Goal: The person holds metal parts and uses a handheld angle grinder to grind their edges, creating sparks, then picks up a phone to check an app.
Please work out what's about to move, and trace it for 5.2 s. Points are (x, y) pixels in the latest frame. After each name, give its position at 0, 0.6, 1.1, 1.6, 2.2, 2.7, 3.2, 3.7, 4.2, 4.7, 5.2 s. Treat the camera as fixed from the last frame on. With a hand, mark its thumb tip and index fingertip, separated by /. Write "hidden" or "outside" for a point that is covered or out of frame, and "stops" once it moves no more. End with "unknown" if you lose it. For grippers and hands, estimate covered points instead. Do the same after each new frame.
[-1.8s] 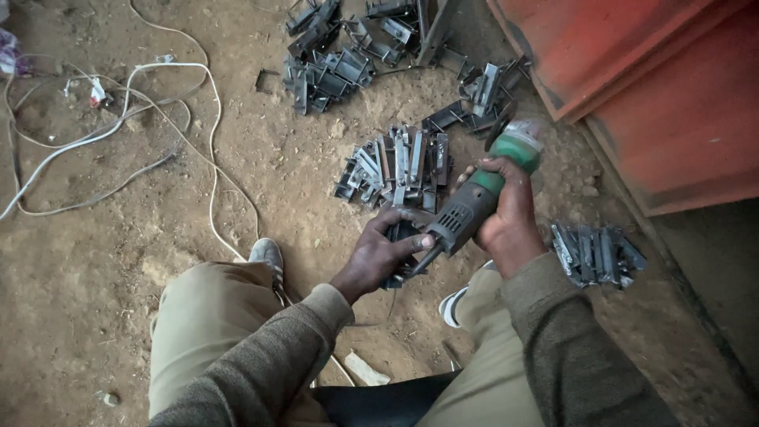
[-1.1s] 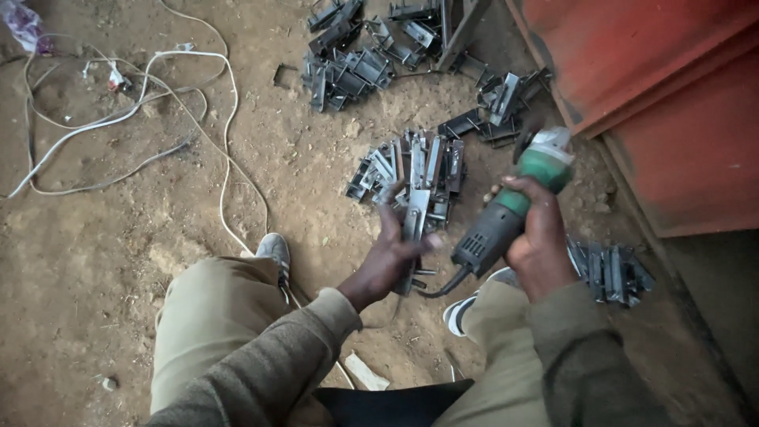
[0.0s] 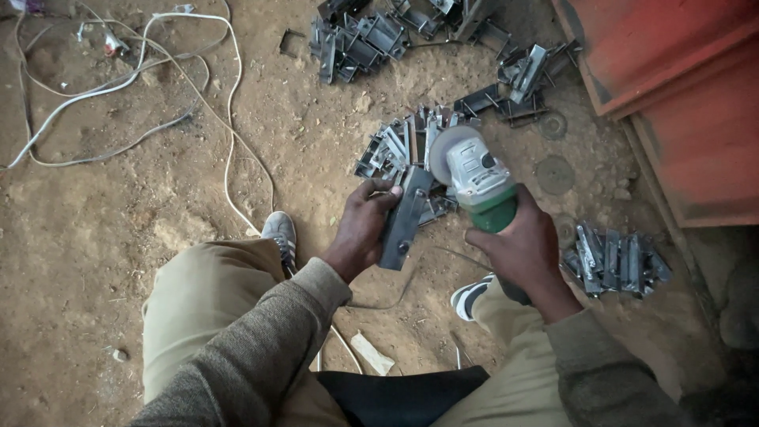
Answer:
green angle grinder: (487, 203) (478, 209) (473, 210) (464, 241) (421, 266) (417, 267) (418, 262) (419, 261) (419, 258) (417, 262) (416, 281)
steel angle bracket with pins: (406, 218) (404, 224) (404, 229) (396, 179) (394, 167) (389, 170) (389, 169) (389, 172) (389, 173) (388, 174) (373, 156)
left hand: (407, 188)/(401, 185) (408, 193)/(404, 192) (408, 196)/(405, 195) (376, 158)/(376, 157) (366, 172)/(365, 168) (362, 176)/(361, 168) (364, 175)/(361, 166) (365, 177)/(362, 171) (366, 178)/(374, 168) (364, 179)/(366, 171) (347, 163)/(346, 158)
right hand: (470, 236)/(497, 199) (461, 238)/(491, 199) (464, 242)/(487, 201) (433, 270)/(445, 240) (394, 294)/(403, 284) (389, 295)/(399, 278) (392, 291)/(401, 282) (394, 289)/(398, 284) (392, 287)/(405, 279) (390, 291)/(398, 283) (390, 310)/(396, 302)

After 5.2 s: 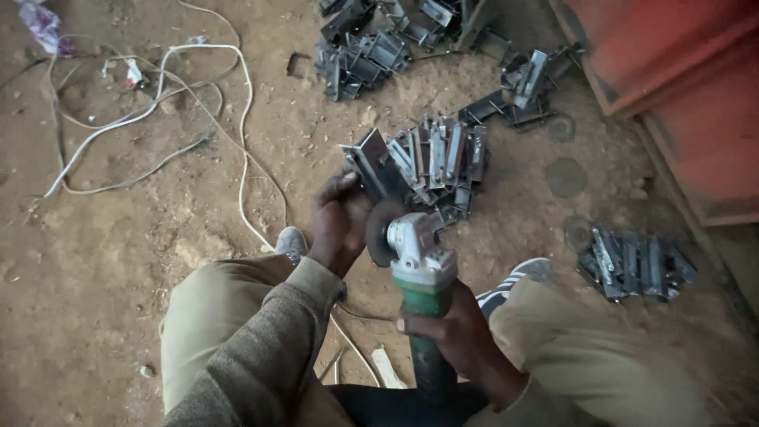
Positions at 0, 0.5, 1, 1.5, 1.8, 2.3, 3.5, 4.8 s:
steel angle bracket with pins: (378, 173) (376, 169) (390, 179) (393, 182) stops
left hand: (354, 181)/(352, 177) (350, 181)/(349, 174) (364, 192)/(370, 184) (367, 195)/(375, 185) stops
right hand: (400, 325)/(405, 317) (399, 320)/(407, 304) (401, 315)/(407, 303) (400, 313)/(406, 298) (400, 312)/(407, 304) (399, 313)/(409, 300) stops

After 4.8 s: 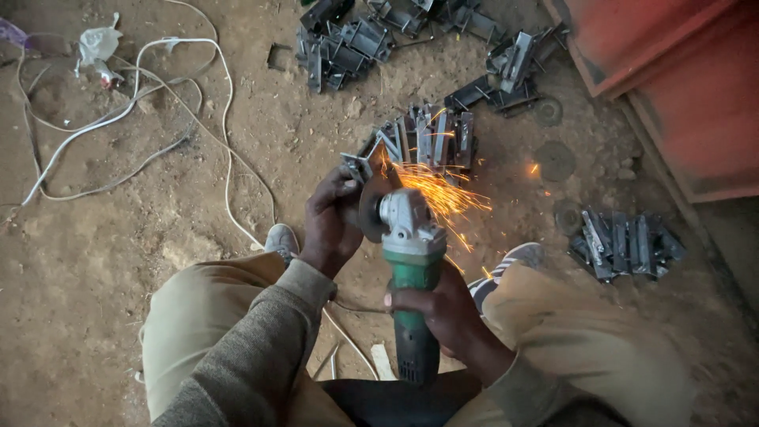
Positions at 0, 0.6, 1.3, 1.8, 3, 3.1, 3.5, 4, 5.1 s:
steel angle bracket with pins: (372, 178) (375, 179) (344, 158) (334, 151) (334, 164) (329, 165) (330, 165) (335, 167) (340, 170)
left hand: (352, 187)/(357, 180) (356, 189)/(355, 182) (315, 168)/(319, 151) (303, 156)/(309, 144) (296, 142)/(309, 130) (298, 143)/(309, 133) (301, 141)/(306, 138) (313, 144)/(320, 128) (324, 144)/(323, 139)
right hand: (385, 300)/(400, 291) (385, 304)/(393, 291) (386, 311)/(394, 299) (390, 302)/(405, 277) (399, 293)/(412, 277) (397, 295)/(410, 280) (399, 297)/(412, 270) (399, 297)/(412, 271) (404, 293)/(431, 262)

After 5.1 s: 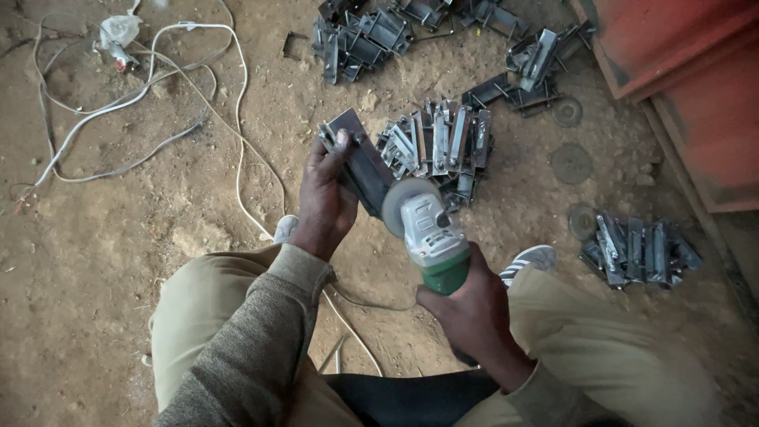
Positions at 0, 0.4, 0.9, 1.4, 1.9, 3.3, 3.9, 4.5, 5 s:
green angle grinder: (442, 266) (445, 265) (440, 277) (435, 278) (430, 279) (426, 284) (445, 271) (445, 258) (445, 255)
steel angle bracket with pins: (359, 163) (355, 165) (350, 165) (346, 165) (349, 168) (341, 158) (343, 159) (359, 158) (367, 159)
left hand: (345, 135)/(344, 130) (340, 137)/(342, 127) (312, 140)/(329, 134) (313, 141)/(329, 122) (324, 141)/(336, 123) (281, 144)/(309, 135) (328, 157)/(316, 151) (348, 148)/(337, 149) (363, 148)/(353, 147)
right hand: (420, 291)/(447, 261) (420, 289)/(448, 255) (412, 300)/(423, 283) (408, 306)/(419, 286) (407, 308)/(421, 282) (402, 314)/(411, 291) (417, 295)/(434, 270) (420, 284)/(451, 246) (420, 281)/(452, 244)

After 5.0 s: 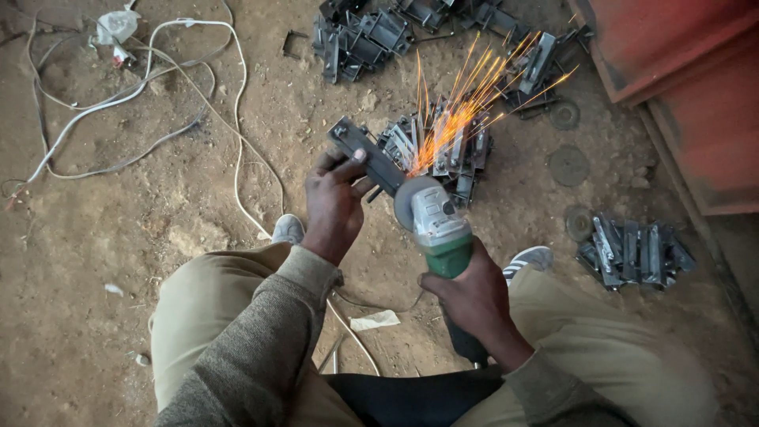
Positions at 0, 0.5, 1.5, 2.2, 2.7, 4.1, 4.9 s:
green angle grinder: (447, 255) (445, 252) (463, 240) (475, 230) (478, 229) (448, 253) (447, 260)
steel angle bracket with pins: (370, 159) (377, 160) (415, 207) (413, 216) (405, 218) (386, 189) (365, 165)
left hand: (366, 148)/(356, 147) (372, 146)/(367, 147) (343, 149)/(410, 182) (356, 148)/(416, 186) (362, 148)/(413, 191) (361, 130)/(377, 160) (353, 144)/(351, 150)
right hand: (423, 281)/(453, 244) (422, 282)/(452, 247) (437, 268)/(463, 239) (448, 257)/(483, 225) (455, 258)/(488, 225) (438, 281)/(459, 247) (437, 291)/(460, 256)

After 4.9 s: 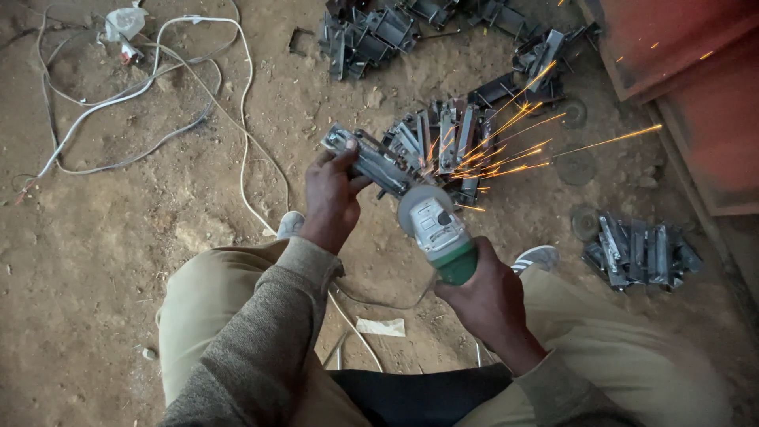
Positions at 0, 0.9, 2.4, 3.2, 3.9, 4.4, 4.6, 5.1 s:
green angle grinder: (452, 257) (492, 226) (518, 218) (506, 218) stops
steel angle bracket with pins: (371, 163) (385, 171) (442, 243) (412, 219) stops
left hand: (359, 141)/(357, 147) (363, 152)/(355, 157) (461, 233)/(458, 231) (419, 187)/(411, 202) (416, 193)/(411, 202) (416, 197)/(412, 206) (415, 197)/(411, 204) (421, 190)/(413, 201)
right hand: (442, 288)/(465, 254) (454, 241)/(474, 225) (484, 229)/(503, 208) (488, 248)/(518, 207) (479, 251)/(507, 211) (482, 250)/(509, 212) stops

